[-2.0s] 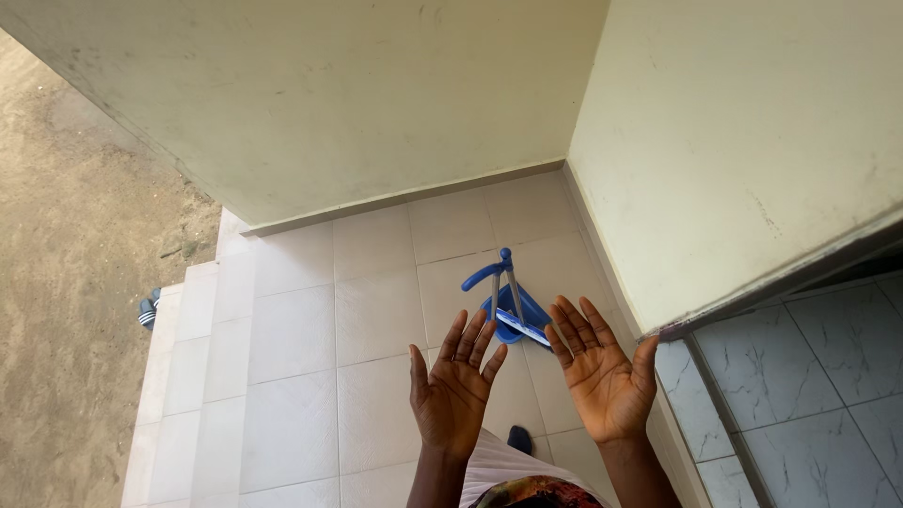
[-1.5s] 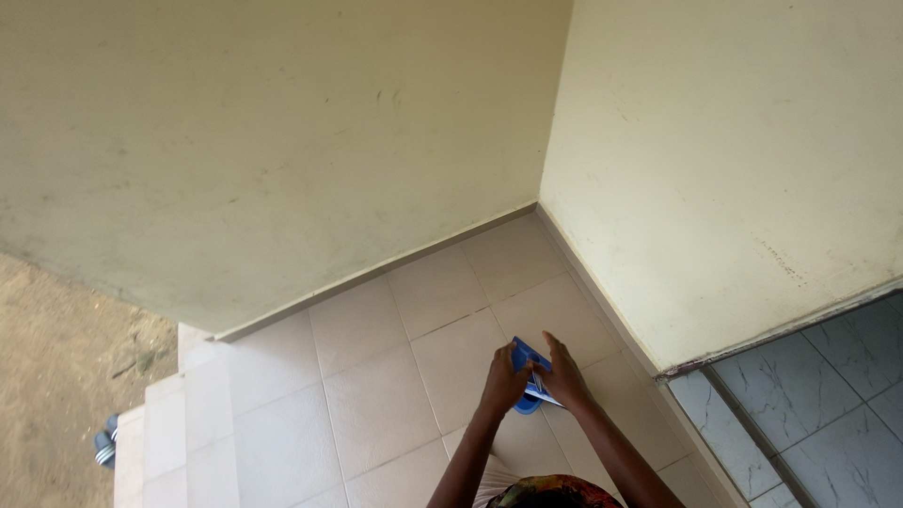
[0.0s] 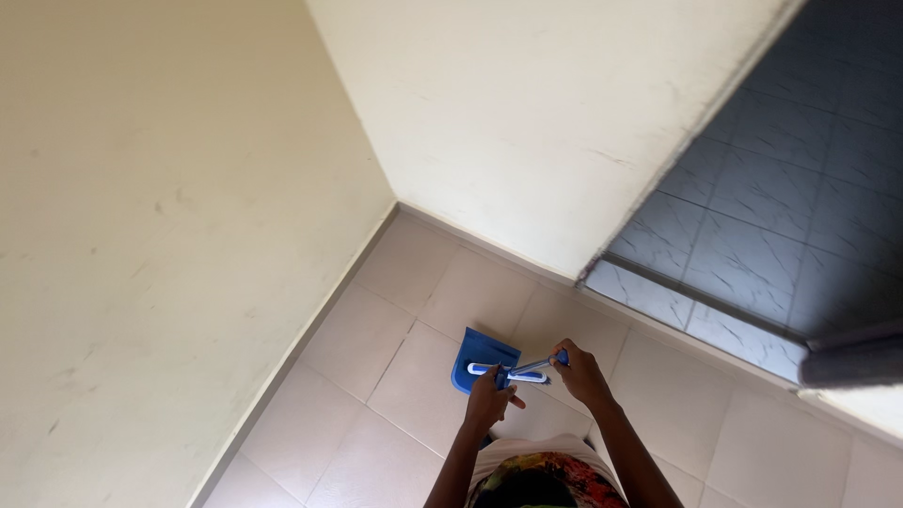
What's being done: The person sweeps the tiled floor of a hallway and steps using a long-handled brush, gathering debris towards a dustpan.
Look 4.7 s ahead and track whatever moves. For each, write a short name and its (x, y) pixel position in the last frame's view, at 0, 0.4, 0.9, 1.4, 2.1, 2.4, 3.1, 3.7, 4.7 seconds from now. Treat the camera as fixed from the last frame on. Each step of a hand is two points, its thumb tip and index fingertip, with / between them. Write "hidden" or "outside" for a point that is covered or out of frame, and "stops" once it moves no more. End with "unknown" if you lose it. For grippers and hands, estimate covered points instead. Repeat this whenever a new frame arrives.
blue and white long-handled brush: (519, 371) (629, 388) (765, 366) (807, 310) (835, 366) (826, 399) (798, 411) (740, 415) (388, 274)
blue long-handled dustpan: (484, 360) (570, 363) (676, 361) (706, 319) (703, 380) (693, 390) (685, 394) (677, 394) (677, 394)
left hand: (513, 385)/(502, 364) (600, 382)/(587, 358) (729, 356)/(718, 345) (786, 316)/(788, 304) (780, 361)/(784, 357) (764, 380)/(772, 369) (758, 380)/(783, 347) (721, 450)/(753, 425) (418, 320)/(429, 315)
right hand: (550, 359)/(556, 354) (655, 379)/(659, 374) (779, 369)/(785, 361) (846, 322)/(847, 317) (869, 398)/(875, 406) (871, 410)/(877, 421) (858, 422)/(863, 427) (772, 415)/(786, 415) (407, 313)/(420, 305)

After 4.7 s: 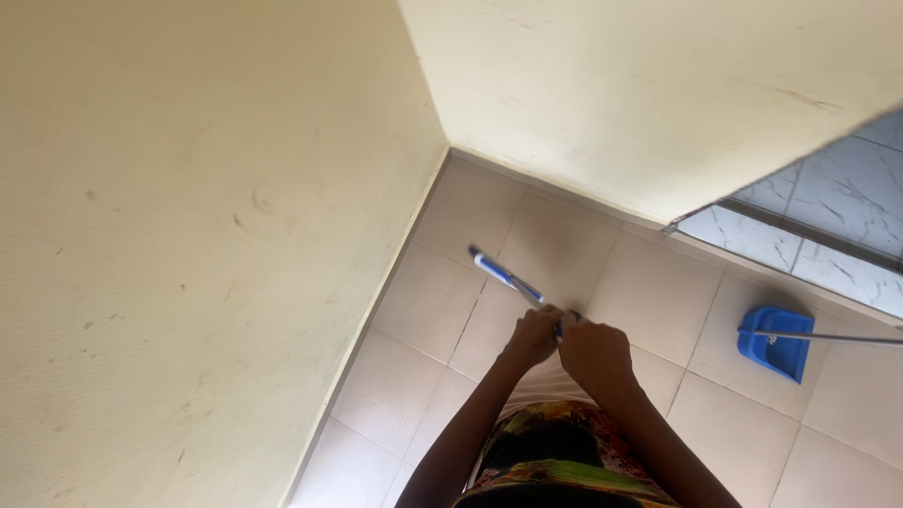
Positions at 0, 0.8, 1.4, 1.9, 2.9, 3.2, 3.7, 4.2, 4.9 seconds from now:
blue and white long-handled brush: (514, 282) (401, 149) (404, 103) (444, 132) (414, 105) (409, 116) (450, 124) (410, 116) (400, 110)
left hand: (553, 331)/(564, 323) (445, 236)/(440, 225) (413, 205)/(419, 194) (429, 165)/(429, 160) (414, 157)/(411, 153) (409, 162)/(406, 158) (420, 163)/(418, 158) (414, 171)/(411, 166) (407, 172)/(403, 168)
right hand: (562, 340)/(573, 328) (452, 157)/(457, 169) (455, 115)/(457, 128) (475, 153)/(474, 161) (442, 124)/(445, 124) (452, 130)/(450, 129) (483, 140)/(482, 140) (428, 157)/(436, 152) (429, 148)/(428, 142)

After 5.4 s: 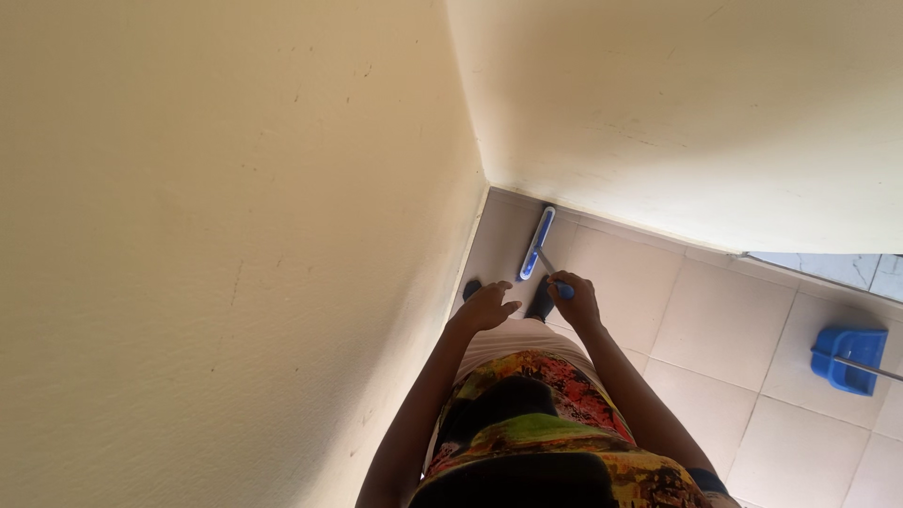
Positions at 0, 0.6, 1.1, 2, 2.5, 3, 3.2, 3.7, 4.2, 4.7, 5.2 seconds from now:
blue and white long-handled brush: (538, 246) (532, 238) (492, 241) (471, 255) (506, 279) (462, 300) (482, 307) (476, 318) (501, 337) (441, 352) (506, 353)
left hand: (519, 305)/(508, 285) (525, 308)/(515, 289) (517, 309)/(507, 288) (480, 301)/(470, 284) (478, 325)/(469, 307) (487, 353)/(477, 335) (485, 359)/(474, 342) (497, 393)/(484, 372) (494, 397)/(484, 371) (470, 407)/(461, 383) (484, 399)/(474, 375)
right hand: (551, 287)/(550, 279) (560, 291)/(557, 285) (527, 294)/(525, 287) (508, 306)/(507, 300) (530, 308)/(529, 305) (490, 340)/(495, 336) (503, 336)/(506, 333) (508, 354)/(510, 348) (535, 364)/(535, 363) (493, 388)/(493, 384) (538, 379)/(539, 376)

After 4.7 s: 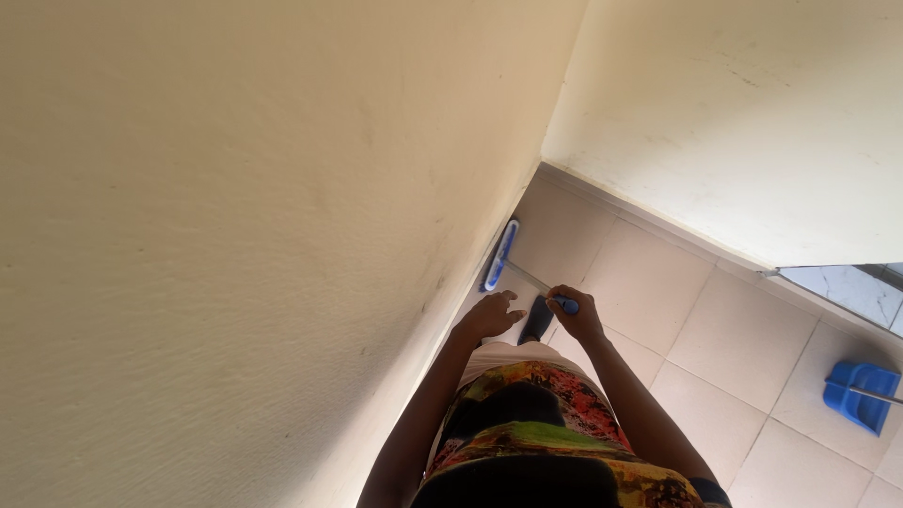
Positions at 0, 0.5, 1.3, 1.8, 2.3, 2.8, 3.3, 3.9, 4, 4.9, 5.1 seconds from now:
blue and white long-handled brush: (502, 258) (565, 273) (729, 250) (752, 261) (651, 286) (567, 293) (577, 299) (624, 311) (605, 306) (540, 295) (537, 298)
left hand: (523, 315)/(512, 297) (536, 312)/(526, 294) (669, 255)/(668, 245) (710, 231)/(708, 229) (624, 249)/(628, 259) (605, 248)/(605, 264) (621, 239)/(623, 255) (620, 238)/(622, 253) (618, 241)/(620, 256) (610, 256)/(610, 274) (627, 265)/(627, 281)
right hand: (548, 302)/(550, 297) (594, 302)/(595, 299) (714, 264)/(714, 275) (738, 260)/(719, 269) (636, 285)/(619, 286) (563, 266)/(557, 274) (572, 272)/(570, 275) (575, 282)/(567, 284) (574, 274)/(564, 276) (515, 259)/(509, 259) (531, 276)/(523, 278)

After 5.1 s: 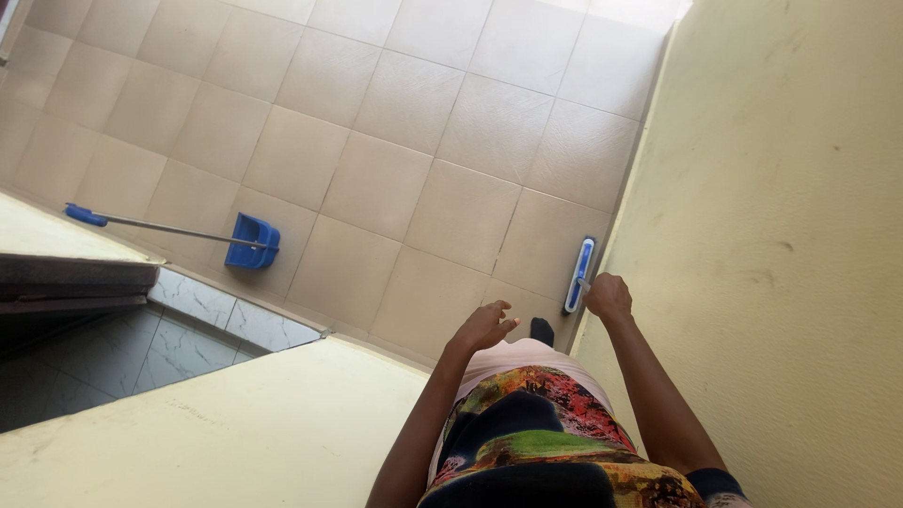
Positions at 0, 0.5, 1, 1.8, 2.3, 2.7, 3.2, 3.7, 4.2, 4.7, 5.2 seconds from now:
blue and white long-handled brush: (580, 277) (482, 242) (597, 233) (608, 215) (582, 186) (562, 165) (633, 173) (549, 144) (580, 146) (589, 155) (539, 122)
left hand: (518, 320)/(506, 306) (509, 317)/(500, 303) (569, 284)/(558, 272) (598, 240)/(586, 232) (573, 212)/(560, 204) (584, 201)/(571, 193) (578, 201)/(566, 195) (570, 198)/(559, 191) (576, 198)/(565, 191) (552, 185)/(540, 179) (561, 179)/(551, 173)
right hand: (592, 297)/(597, 294) (548, 281)/(543, 277) (651, 260)/(649, 261) (648, 239)/(641, 236) (616, 201)/(610, 198) (618, 194)/(616, 188) (656, 188)/(646, 187) (611, 186)/(602, 185) (637, 188)/(627, 187) (609, 163)/(597, 164) (556, 157)/(557, 151)

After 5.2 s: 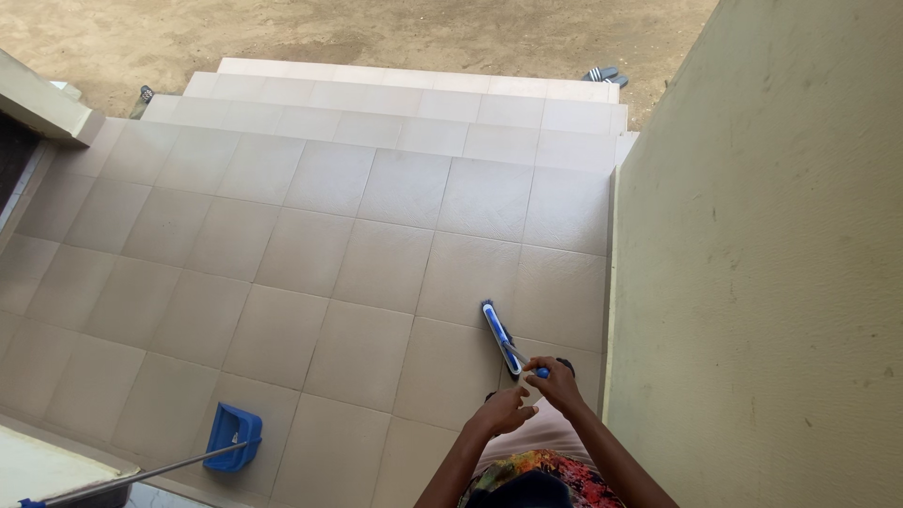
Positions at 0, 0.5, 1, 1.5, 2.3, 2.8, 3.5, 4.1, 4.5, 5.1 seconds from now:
blue and white long-handled brush: (502, 340) (519, 322) (607, 293) (539, 282) (577, 283) (574, 271) (545, 224) (561, 202) (495, 199) (592, 168)
left hand: (535, 411)/(524, 393) (539, 379)/(524, 368) (546, 366)/(532, 355) (524, 372)/(508, 365) (546, 354)/(531, 346) (552, 332)/(534, 328) (578, 296)/(562, 296) (544, 246)/(530, 247) (529, 232)/(517, 233) (548, 211)/(534, 212)
right hand: (526, 377)/(526, 368) (531, 360)/(535, 353) (588, 314)/(596, 322) (533, 309)/(539, 315) (601, 282)/(604, 290) (593, 267)/(598, 272) (596, 240)/(599, 240) (573, 207)/(579, 211) (535, 204)/(538, 207) (593, 171)/(599, 177)

